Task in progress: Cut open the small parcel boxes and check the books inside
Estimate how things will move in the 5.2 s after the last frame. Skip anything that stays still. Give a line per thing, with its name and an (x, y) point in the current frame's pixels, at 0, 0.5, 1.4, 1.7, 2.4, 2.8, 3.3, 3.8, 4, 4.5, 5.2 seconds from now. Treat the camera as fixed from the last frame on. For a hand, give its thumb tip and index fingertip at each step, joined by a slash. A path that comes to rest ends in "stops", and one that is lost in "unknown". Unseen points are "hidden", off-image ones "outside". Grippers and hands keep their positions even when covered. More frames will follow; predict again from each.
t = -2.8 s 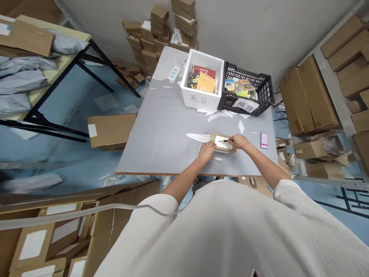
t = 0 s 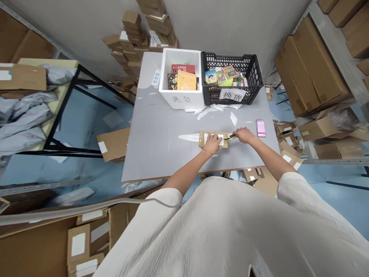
black and yellow utility knife: (233, 137) (236, 138) (237, 141) (235, 144) (243, 138) (228, 132) (223, 135) (228, 134) (231, 133) (231, 142) (233, 137)
left hand: (219, 146)/(221, 141) (219, 146)/(221, 141) (216, 140)/(221, 132) (216, 140)/(222, 132) (216, 142)/(221, 131) (215, 145)/(216, 136) (206, 142)/(208, 139) (220, 141)/(216, 130) (216, 145)/(221, 131) (218, 145)/(220, 138) (216, 145)/(221, 138)
right hand: (237, 136)/(233, 136) (239, 140)/(236, 140) (239, 142)/(236, 142) (237, 146)/(233, 141) (243, 141)/(243, 135) (228, 136)/(227, 131) (222, 138)/(222, 136) (226, 137)/(227, 136) (228, 136)/(230, 136) (226, 138)/(228, 141) (235, 136)/(232, 136)

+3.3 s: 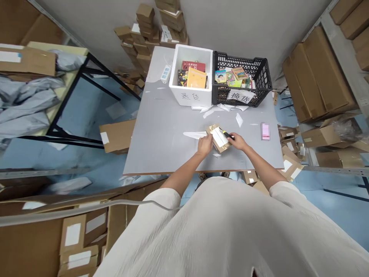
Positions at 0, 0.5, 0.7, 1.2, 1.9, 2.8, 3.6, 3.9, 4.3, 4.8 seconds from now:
black and yellow utility knife: (228, 135) (234, 135) (237, 134) (237, 143) (238, 138) (241, 141) (238, 143) (240, 140) (246, 138) (248, 139)
left hand: (211, 141)/(213, 138) (225, 141)/(222, 130) (221, 144)/(226, 131) (222, 145)/(225, 138) (220, 144)/(226, 138) (222, 144)/(226, 137) (221, 137)/(224, 130) (220, 139)/(223, 131) (220, 141)/(221, 132) (209, 150)/(211, 142)
right hand: (227, 138)/(227, 136) (231, 138)/(232, 137) (234, 137)/(235, 136) (232, 139)/(233, 141) (240, 137)/(237, 137) (240, 142)/(240, 145) (238, 146)/(235, 141) (242, 144)/(240, 138) (247, 142)/(247, 139) (246, 142)/(248, 141)

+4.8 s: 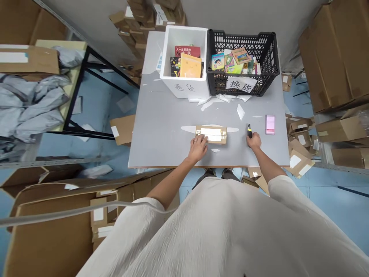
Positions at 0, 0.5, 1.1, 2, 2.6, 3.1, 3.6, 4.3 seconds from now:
left hand: (205, 145)/(208, 137) (205, 142)/(207, 138) (202, 136)/(200, 128) (200, 138)/(200, 139) (204, 145)/(209, 141) (203, 143)/(203, 130) (206, 145)/(205, 126) (205, 146)/(201, 124)
right hand: (247, 136)/(251, 135) (241, 133)/(242, 130) (227, 137)/(227, 131) (225, 128)/(224, 125) (222, 135)/(223, 125) (220, 134)/(222, 126) (221, 134)/(222, 125) (231, 130)/(231, 125)

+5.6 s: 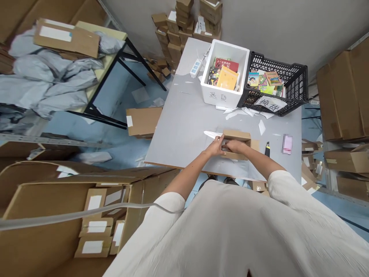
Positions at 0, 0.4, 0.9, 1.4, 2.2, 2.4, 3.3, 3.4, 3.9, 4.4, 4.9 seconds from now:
small cardboard parcel box: (237, 145) (237, 144) (236, 144) (234, 144) (235, 144) (235, 142) (227, 138) (228, 138) (228, 139) (229, 131) (218, 121)
white foam wrapping sheet: hidden hidden hidden (239, 146) (250, 142) (253, 142) (264, 152) (265, 154) (259, 154) stops
left hand: (226, 155)/(225, 134) (226, 155)/(224, 135) (225, 154)/(224, 135) (226, 154)/(224, 134) (230, 152)/(231, 154) (229, 151)/(229, 152) (221, 148)/(223, 148) (221, 148)/(224, 148) (218, 147)/(218, 144) (217, 140)/(218, 139) (206, 128)/(209, 125)
right hand: (229, 150)/(224, 150) (228, 151)/(224, 150) (229, 149)/(227, 150) (240, 147)/(237, 148) (258, 141)/(256, 140) (261, 138)/(261, 140) (262, 154)/(266, 151) (265, 153)/(273, 147) (242, 151)/(240, 143) (242, 144)/(239, 139) (229, 135)/(227, 128)

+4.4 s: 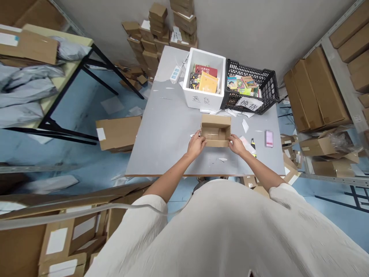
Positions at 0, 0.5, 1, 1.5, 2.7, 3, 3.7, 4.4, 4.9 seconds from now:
small cardboard parcel box: (215, 132) (204, 123) (202, 120) stops
white foam wrapping sheet: (247, 146) (247, 146) (247, 146) (245, 153) (242, 151) (233, 153) (215, 154) (223, 153) (223, 153)
small peach picture book: hidden hidden hidden (243, 144) (243, 143) (238, 145) (224, 149) (237, 151) (238, 150)
left hand: (204, 141)/(205, 141) (192, 132)/(195, 128) (202, 130)/(206, 127) (232, 149)/(236, 149) (232, 157)/(233, 158) (221, 157)/(222, 155) (208, 164)/(212, 161) (217, 162)/(219, 159) (217, 165)/(219, 162)
right hand: (229, 142)/(226, 139) (216, 136)/(213, 130) (224, 134)/(222, 128) (246, 150)/(243, 147) (243, 152)/(242, 149) (236, 153)/(235, 152) (217, 157)/(221, 152) (237, 155)/(238, 150) (234, 155)/(235, 152)

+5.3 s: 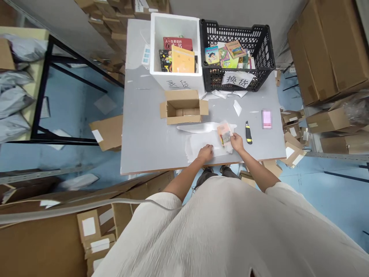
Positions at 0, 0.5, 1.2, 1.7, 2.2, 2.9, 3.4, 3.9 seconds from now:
white foam wrapping sheet: (209, 144) (204, 145) (203, 145) (210, 143) (203, 140) (211, 142) (211, 136) (193, 99)
small peach picture book: (225, 135) (223, 137) (224, 137) (226, 135) (231, 131) (216, 135) stops
left hand: (211, 152)/(213, 148) (210, 151)/(211, 149) (211, 149)/(209, 144) (213, 144)/(214, 143) (193, 142)/(193, 142) (212, 140)/(211, 139) (207, 134)/(207, 130) (182, 96)/(178, 94)
right hand: (232, 137)/(228, 137) (230, 141)/(228, 136) (226, 141)/(231, 138) (232, 137)/(233, 137) (235, 133)/(235, 130) (214, 139)/(212, 141) (214, 132)/(213, 126) (203, 116)/(203, 110)

